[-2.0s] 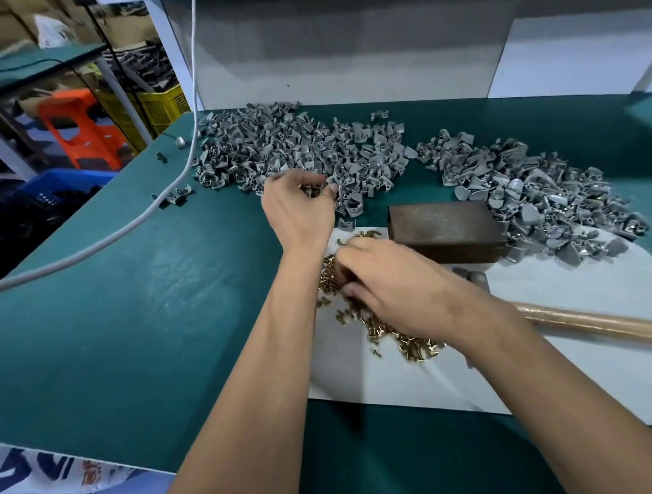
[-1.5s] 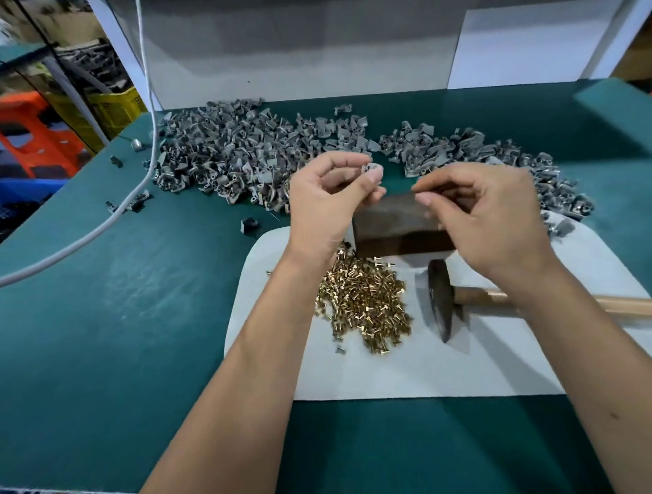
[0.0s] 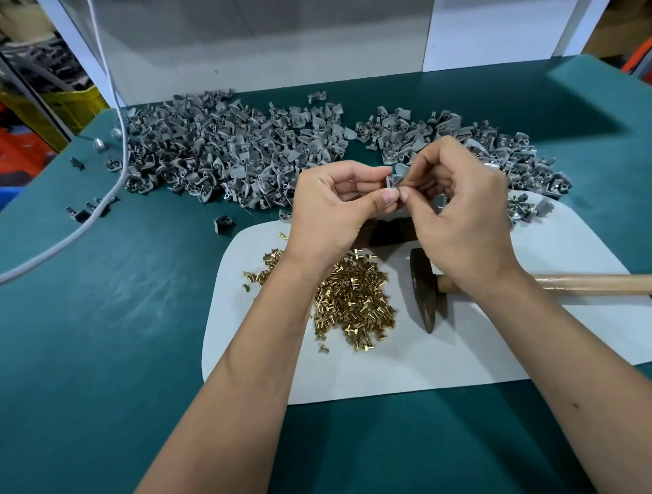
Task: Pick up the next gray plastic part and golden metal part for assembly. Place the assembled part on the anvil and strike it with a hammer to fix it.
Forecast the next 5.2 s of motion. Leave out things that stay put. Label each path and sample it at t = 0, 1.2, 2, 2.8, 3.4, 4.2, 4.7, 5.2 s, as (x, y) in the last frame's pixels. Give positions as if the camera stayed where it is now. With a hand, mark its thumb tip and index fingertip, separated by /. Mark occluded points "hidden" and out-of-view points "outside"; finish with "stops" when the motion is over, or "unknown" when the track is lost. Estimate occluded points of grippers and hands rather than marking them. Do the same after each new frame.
wooden-handled hammer: (535, 284) (535, 284) (535, 284) (535, 284) (537, 221) (507, 179) (503, 205) (510, 181)
small gray plastic clip: (394, 181) (389, 177) (389, 188) (384, 198) (378, 195) (385, 200) stops
small brass rivet: (398, 187) (392, 181) (391, 189) (384, 198) (378, 194) (385, 199) stops
left hand: (391, 202)/(385, 179) (389, 198)/(382, 176) (387, 199)/(387, 187) (372, 199)/(385, 192) (379, 196)/(367, 188) (378, 207)/(377, 202) stops
right hand: (405, 188)/(413, 178) (406, 176)/(402, 177) (407, 188)/(401, 186) (421, 227)/(440, 232) (447, 219)/(456, 226) (404, 143)/(415, 158) (402, 168)/(419, 186) (412, 140)/(420, 159)

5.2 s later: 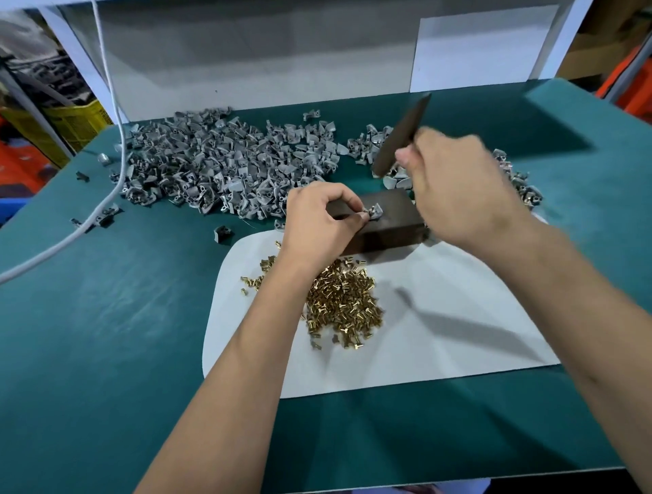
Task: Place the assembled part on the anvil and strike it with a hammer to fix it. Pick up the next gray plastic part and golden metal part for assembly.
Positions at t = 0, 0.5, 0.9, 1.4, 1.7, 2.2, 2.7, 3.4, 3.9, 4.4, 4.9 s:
wooden-handled hammer: (474, 194) (487, 198) (495, 209) (498, 278) (502, 273) stops
small gray plastic clip: (374, 212) (374, 212) (373, 211) (377, 212) (380, 216) (442, 193) hidden hidden hidden hidden hidden
small gray plastic clip: hidden hidden hidden hidden hidden hidden hidden (276, 194) (312, 187) (353, 194) (369, 202)
left hand: (365, 217)/(364, 212) (365, 216)/(363, 215) (369, 216)/(366, 217) (364, 214)/(367, 216) (370, 215)/(371, 217) (219, 234)/(205, 223) (217, 231)/(225, 221) (278, 192)/(261, 192) (309, 195)/(306, 185) (344, 210)/(350, 186) (361, 218)/(363, 193)
right hand: (395, 157)/(403, 174) (402, 167)/(416, 183) (399, 190)/(422, 207) (414, 272)/(429, 268) (376, 222)/(373, 209) (425, 187)/(446, 185) (303, 361)/(309, 343) (287, 310)/(297, 307) (314, 289)/(310, 285) (375, 203)/(368, 193) (378, 203)/(385, 182)

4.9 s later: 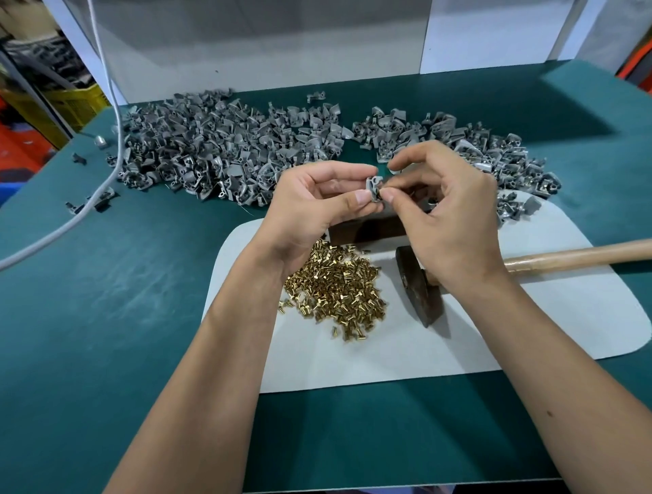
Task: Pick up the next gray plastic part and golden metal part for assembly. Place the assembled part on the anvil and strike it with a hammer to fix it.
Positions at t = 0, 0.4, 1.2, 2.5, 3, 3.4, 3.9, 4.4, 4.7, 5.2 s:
wooden-handled hammer: (520, 265) (520, 265) (520, 265) (520, 265) (520, 265) (520, 265) (514, 263) (506, 189) (487, 196) (499, 165)
small gray plastic clip: (374, 187) (381, 192) (385, 185) (393, 184) (394, 189) (377, 183) (377, 200) stops
small brass rivet: (380, 189) (386, 197) (391, 181) (397, 184) (396, 190) (379, 182) (377, 198) stops
left hand: (365, 204)/(368, 177) (378, 210)/(377, 185) (373, 185)/(380, 182) (391, 206)/(390, 189) (396, 208)/(392, 190) (386, 196)/(371, 165) (366, 195)/(367, 189) (368, 198)/(369, 198) stops
right hand: (384, 188)/(392, 164) (398, 198)/(395, 194) (400, 179)/(395, 172) (408, 184)/(402, 184) (408, 182)/(397, 187) (420, 205)/(434, 226) (440, 291)/(443, 274) (412, 154)/(428, 178) (400, 169)/(406, 180) (419, 123)/(422, 134)

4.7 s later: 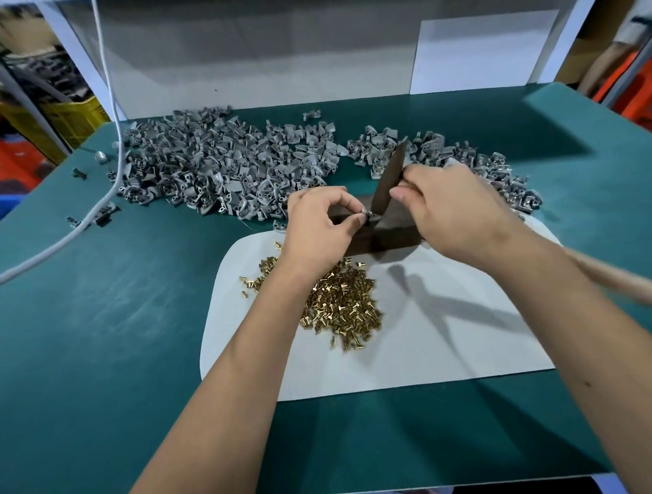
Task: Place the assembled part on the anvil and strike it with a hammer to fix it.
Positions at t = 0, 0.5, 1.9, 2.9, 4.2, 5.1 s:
wooden-handled hammer: (474, 216) (483, 189) (480, 207) (498, 225) (472, 226) (458, 226)
right hand: (394, 188)/(399, 197) (411, 147)/(414, 156) (399, 163)/(404, 172) (418, 233)/(434, 236) (387, 195)/(409, 214) (381, 193)/(398, 210)

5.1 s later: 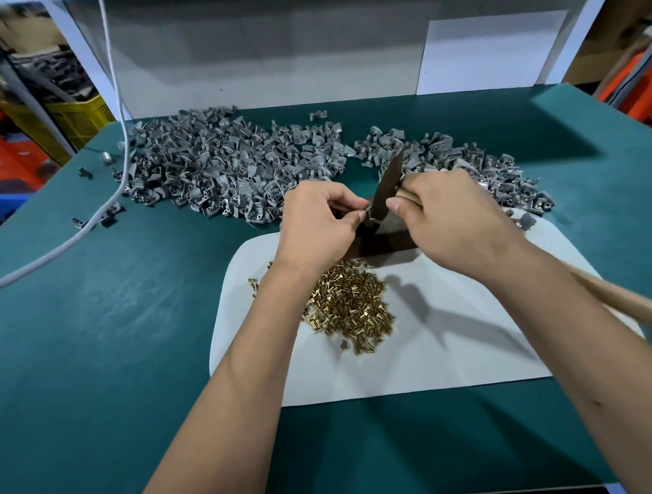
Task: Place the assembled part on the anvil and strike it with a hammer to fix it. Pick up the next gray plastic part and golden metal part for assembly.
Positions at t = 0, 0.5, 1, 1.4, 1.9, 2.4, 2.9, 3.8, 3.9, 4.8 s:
wooden-handled hammer: (479, 229) (490, 210) (492, 202) (483, 198) (517, 254) (547, 302) stops
small gray plastic clip: (369, 216) (368, 216) (367, 220) (368, 220) (372, 218) (381, 224) (385, 223) hidden hidden hidden
small brass rivet: (369, 215) (368, 215) (366, 218) (367, 218) (372, 216) (381, 222) (386, 222) hidden hidden hidden
left hand: (362, 214)/(366, 209) (361, 213)/(368, 208) (357, 226)/(356, 222) (356, 225)/(355, 223) (358, 222)/(362, 223) (368, 225)/(372, 223) (375, 214)/(382, 219) (290, 206)/(294, 206) (274, 216)/(274, 211) (243, 219)/(267, 204)
right hand: (392, 195)/(410, 212) (410, 176)/(433, 200) (413, 156)/(416, 183) (397, 153)/(403, 175) (429, 273)/(432, 268) (397, 230)/(397, 220) (373, 233)/(402, 237) (417, 205)/(417, 202) (365, 245)/(364, 241) (294, 312)/(301, 311)

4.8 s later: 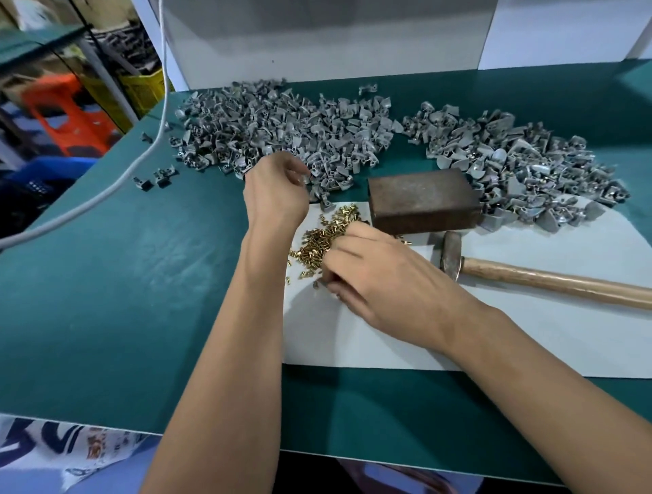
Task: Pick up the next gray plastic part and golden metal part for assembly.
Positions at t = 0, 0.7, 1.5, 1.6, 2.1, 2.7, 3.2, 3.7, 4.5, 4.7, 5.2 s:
dark steel anvil block: (424, 202) (427, 200) (435, 212) (435, 213) (433, 219) stops
small gray plastic clip: (306, 179) (373, 164) (386, 181) (385, 181) (410, 175) (430, 179) (433, 182) (433, 184) (430, 178) (432, 178) (444, 175)
left hand: (284, 186)/(308, 173) (378, 168)/(378, 157) (392, 184)/(393, 177) (391, 185)/(390, 179) (416, 180)/(412, 169) (422, 186)/(432, 158) (428, 189)/(430, 168) (420, 196)/(426, 175) (418, 190)/(426, 169) (418, 182)/(427, 170) (441, 193)/(439, 172)
right hand: (326, 277)/(333, 278) (473, 172)/(468, 166) (511, 178)/(503, 173) (510, 179)/(500, 174) (453, 175)/(455, 168) (448, 177)/(450, 163) (450, 176)/(446, 165) (447, 186)/(444, 169) (447, 179)/(450, 166) (452, 175)/(447, 171) (463, 169)/(458, 170)

